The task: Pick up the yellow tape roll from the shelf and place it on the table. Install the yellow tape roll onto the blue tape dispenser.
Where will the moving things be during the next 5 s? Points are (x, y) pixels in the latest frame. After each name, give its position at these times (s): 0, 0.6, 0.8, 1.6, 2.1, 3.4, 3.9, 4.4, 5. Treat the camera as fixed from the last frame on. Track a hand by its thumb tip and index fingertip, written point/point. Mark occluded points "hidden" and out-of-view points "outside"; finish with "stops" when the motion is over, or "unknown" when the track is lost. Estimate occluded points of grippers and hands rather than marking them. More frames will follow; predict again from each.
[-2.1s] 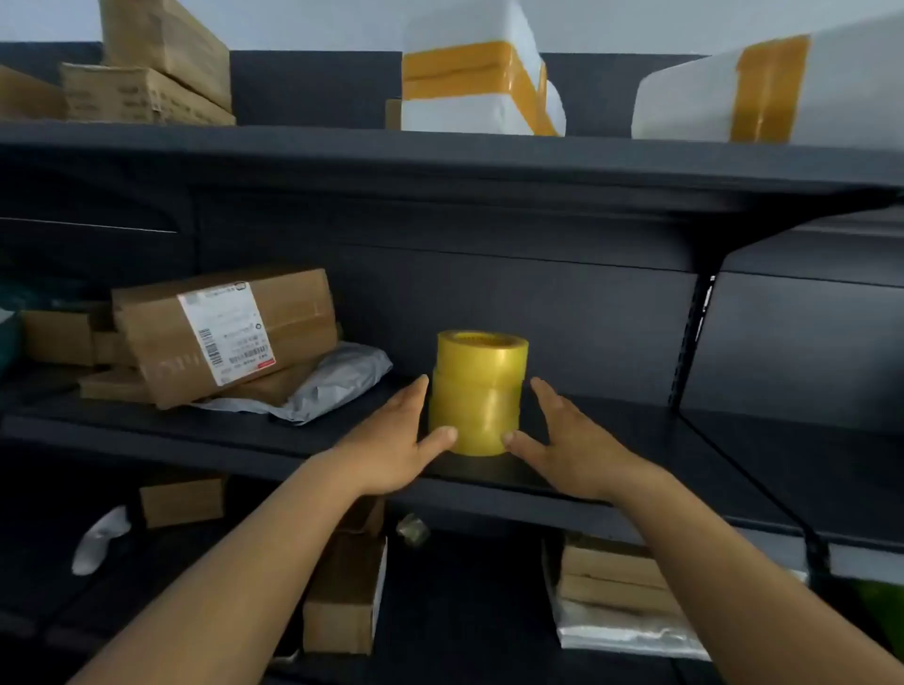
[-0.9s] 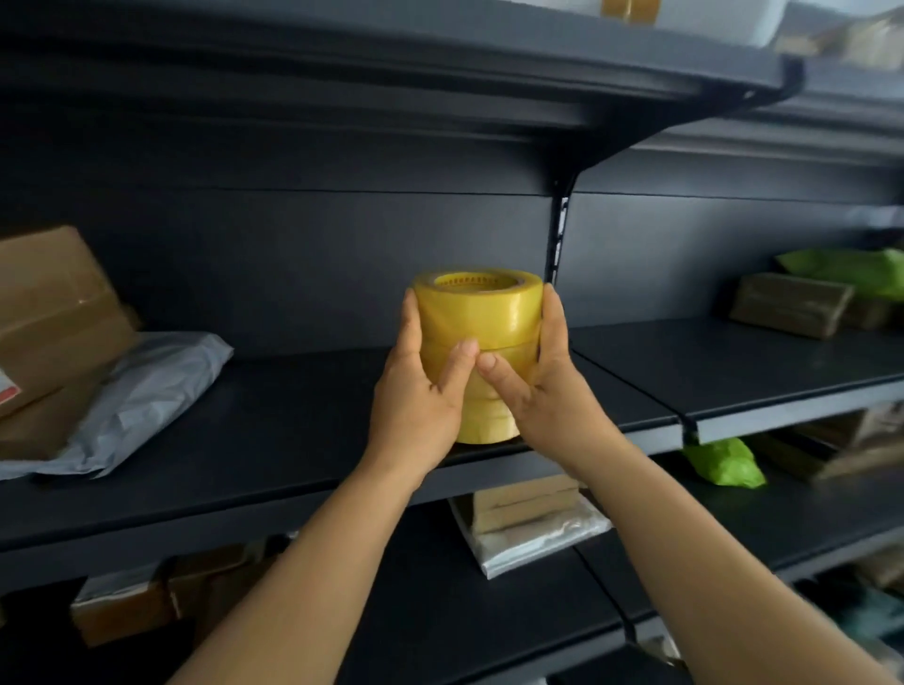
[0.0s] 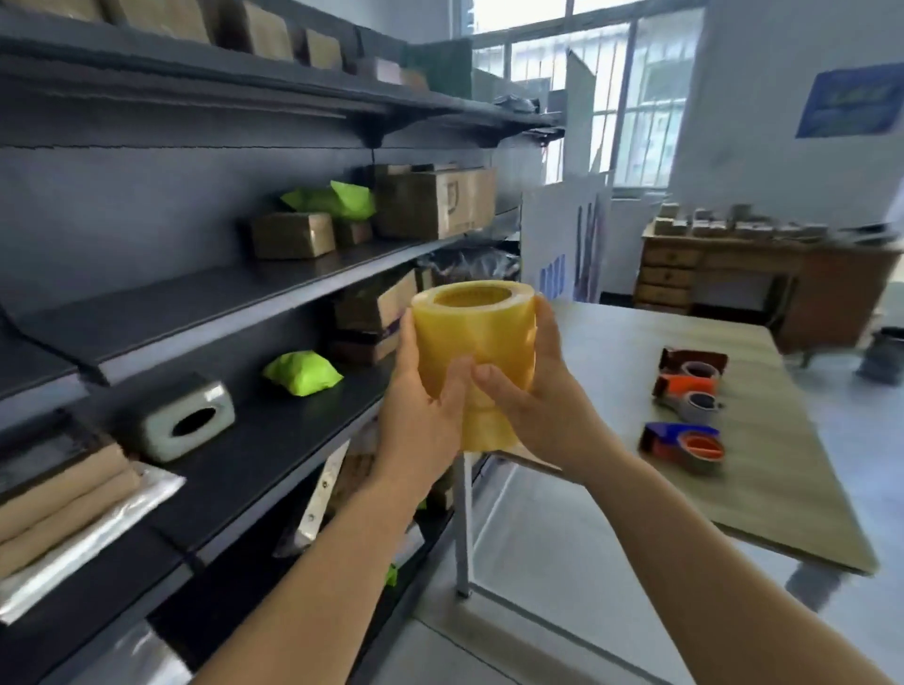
yellow tape roll: (473, 319) (738, 349) (828, 358) outside outside (683, 330) (616, 353) (604, 365) (605, 364)
stack of yellow tape rolls: (477, 395) (723, 411) (806, 420) outside outside (700, 357) (634, 375) (619, 386) (618, 386)
left hand: (469, 344)/(411, 294) (733, 367)/(685, 322) (809, 380)/(767, 331) outside outside/(862, 315) (695, 341)/(659, 341) (635, 370)/(606, 365) (625, 382)/(601, 376) (690, 407)/(648, 401)
right hand: (466, 360)/(528, 283) (721, 379)/(806, 337) (817, 387)/outside outside outside (701, 347)/(680, 318) (643, 368)/(612, 349) (630, 380)/(598, 359) (694, 406)/(650, 377)

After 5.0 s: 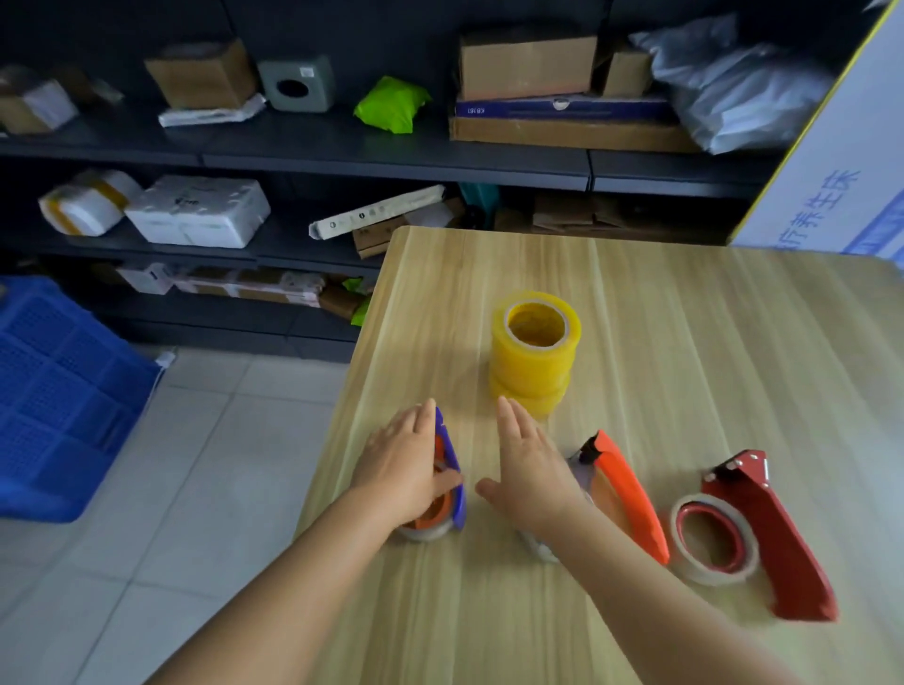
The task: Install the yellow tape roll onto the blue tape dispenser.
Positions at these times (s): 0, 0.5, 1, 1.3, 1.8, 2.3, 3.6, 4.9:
yellow tape roll: (537, 331) (537, 331) (537, 331) (537, 331) (537, 331) (537, 331) (537, 331) (498, 364)
blue and orange tape dispenser: (444, 473) (439, 468) (446, 474) (434, 483) (432, 502) (461, 506) (471, 501) (471, 501)
nearly used-up tape roll with red core: (428, 511) (440, 507) (440, 506) (426, 514) (437, 540) (457, 534) hidden (405, 400)
left hand: (462, 464)/(429, 385) (446, 547)/(428, 462) (451, 555)/(431, 461) (434, 567)/(419, 466) (423, 535)/(430, 483) (437, 491)/(459, 474) (452, 382)/(442, 324) (474, 368)/(465, 321)
right hand: (476, 475)/(503, 387) (436, 529)/(452, 459) (459, 528)/(459, 455) (423, 558)/(430, 454) (431, 610)/(425, 473) (464, 586)/(456, 465) (437, 360)/(439, 312) (531, 381)/(531, 334)

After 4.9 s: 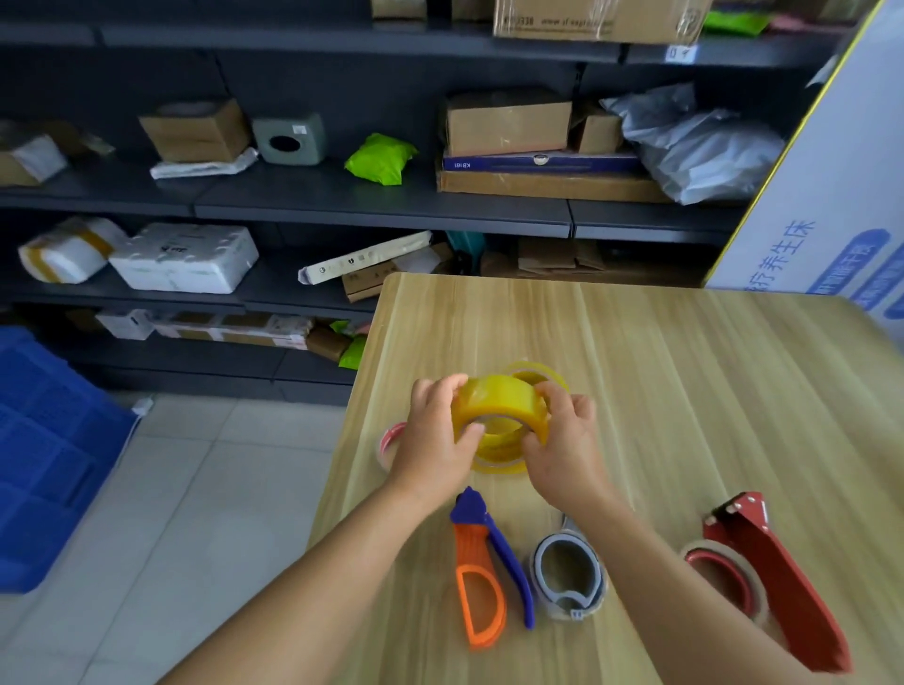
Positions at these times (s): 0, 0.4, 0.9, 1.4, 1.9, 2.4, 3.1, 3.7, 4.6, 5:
yellow tape roll: (500, 415) (458, 497) (417, 559) (419, 674) (446, 626) (482, 590) (445, 591) (447, 594) (450, 599) (465, 603)
blue and orange tape dispenser: (486, 565) (486, 565) (486, 565) (486, 565) (486, 565) (485, 555) (479, 548) (479, 557) (466, 563) (470, 562)
left hand: (477, 420)/(466, 373) (440, 480)/(414, 428) (397, 541)/(385, 503) (417, 681)/(426, 588) (436, 578)/(418, 608) (460, 545)/(451, 579) (417, 545)/(402, 588) (429, 543)/(401, 576) (381, 599)/(400, 580) (437, 617)/(432, 576)
right hand: (533, 431)/(531, 384) (483, 480)/(499, 427) (433, 587)/(428, 542) (455, 643)/(418, 640) (512, 646)/(506, 546) (494, 660)/(508, 531) (482, 622)/(496, 565) (550, 595)/(538, 571) (411, 658)/(437, 574) (451, 642)/(468, 558)

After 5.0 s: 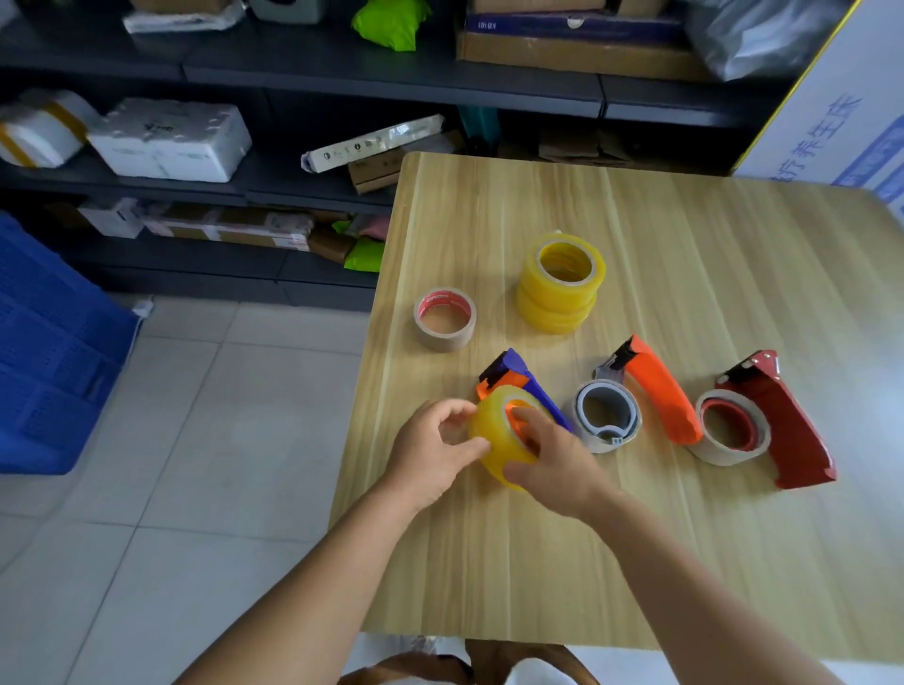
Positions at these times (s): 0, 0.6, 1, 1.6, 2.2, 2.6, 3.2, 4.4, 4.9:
yellow tape roll: (508, 436) (530, 440) (529, 425) (537, 410) (545, 412) (549, 413) (548, 421) (550, 455) (533, 415)
blue and orange tape dispenser: (517, 398) (521, 401) (516, 431) (508, 408) (519, 411) (519, 409) (518, 419) (502, 405) (506, 401)
left hand: (488, 444)/(481, 412) (507, 397)/(507, 408) (497, 382)/(503, 398) (473, 331)/(468, 348) (466, 323)/(471, 349) (463, 342)/(475, 346) (447, 354)/(453, 353) (492, 320)/(488, 342) (472, 315)/(481, 335)
right hand: (500, 462)/(509, 402) (500, 452)/(517, 428) (512, 453)/(532, 411) (513, 437)/(536, 382) (522, 425)/(534, 371) (531, 426)/(532, 372) (526, 433)/(526, 380) (486, 411)/(518, 371) (494, 405)/(528, 366)

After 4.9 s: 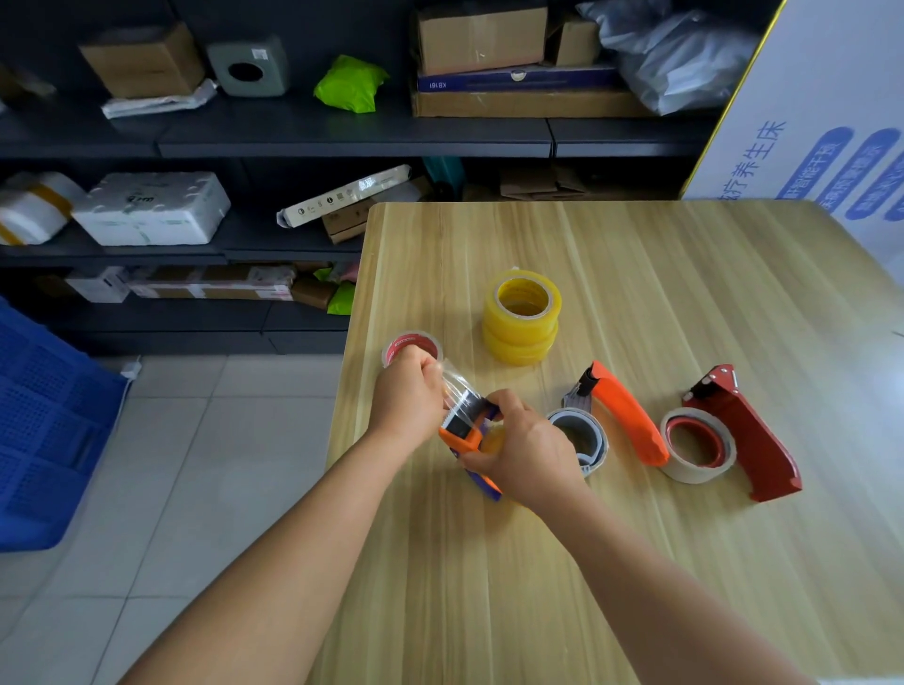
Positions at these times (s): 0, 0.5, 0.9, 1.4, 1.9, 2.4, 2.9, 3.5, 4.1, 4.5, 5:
yellow tape roll: (497, 452) (498, 451) (497, 451) (521, 469) (519, 454) (529, 426) (550, 388) (546, 410) (539, 426) (528, 429) (531, 438)
blue and orange tape dispenser: (470, 439) (470, 440) (471, 440) (479, 440) (497, 447) (511, 408) (521, 374) (514, 394) (508, 410) (496, 414) (504, 424)
left hand: (429, 359)/(439, 377) (423, 364)/(430, 377) (424, 361)/(428, 394) (456, 383)/(460, 394) (470, 363)/(475, 383) (498, 292)/(496, 319) (478, 213)/(491, 239) (438, 221)/(456, 235) (462, 302)/(449, 308) (457, 339)/(458, 348) (481, 311)/(471, 309)
right hand: (458, 445)/(490, 403) (452, 440)/(488, 401) (449, 435)/(484, 397) (463, 443)/(492, 392) (483, 456)/(512, 391) (498, 411)/(546, 354) (535, 389)/(568, 353) (531, 422)/(557, 380) (515, 441)/(549, 404) (504, 447)/(538, 404) (513, 449)/(533, 395)

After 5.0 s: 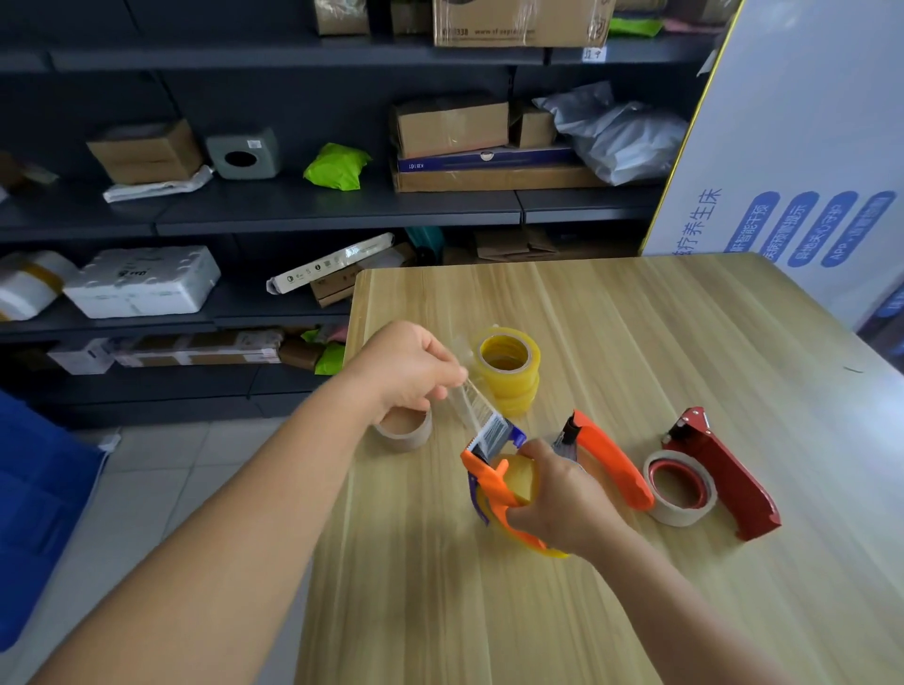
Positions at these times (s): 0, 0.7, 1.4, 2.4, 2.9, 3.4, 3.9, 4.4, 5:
yellow tape roll: (520, 490) (519, 464) (532, 442) (499, 442) (508, 460) (525, 462) (533, 458) (529, 478) (518, 458)
blue and orange tape dispenser: (493, 477) (492, 450) (502, 425) (470, 425) (479, 434) (488, 435) (503, 438) (499, 466) (487, 446)
left hand: (465, 372)/(456, 370) (481, 297)/(477, 301) (406, 358)/(409, 358) (441, 416)/(447, 424) (432, 407)/(451, 422) (439, 408)/(453, 426) (414, 384)/(417, 391) (445, 332)/(444, 332) (451, 259)/(453, 269)
right hand: (503, 502)/(519, 447) (506, 484)/(525, 448) (526, 462)/(533, 408) (491, 444)/(501, 359) (482, 451)/(499, 395) (497, 451)/(517, 396) (519, 456)/(521, 403) (514, 490)/(523, 437) (506, 482)/(525, 439)

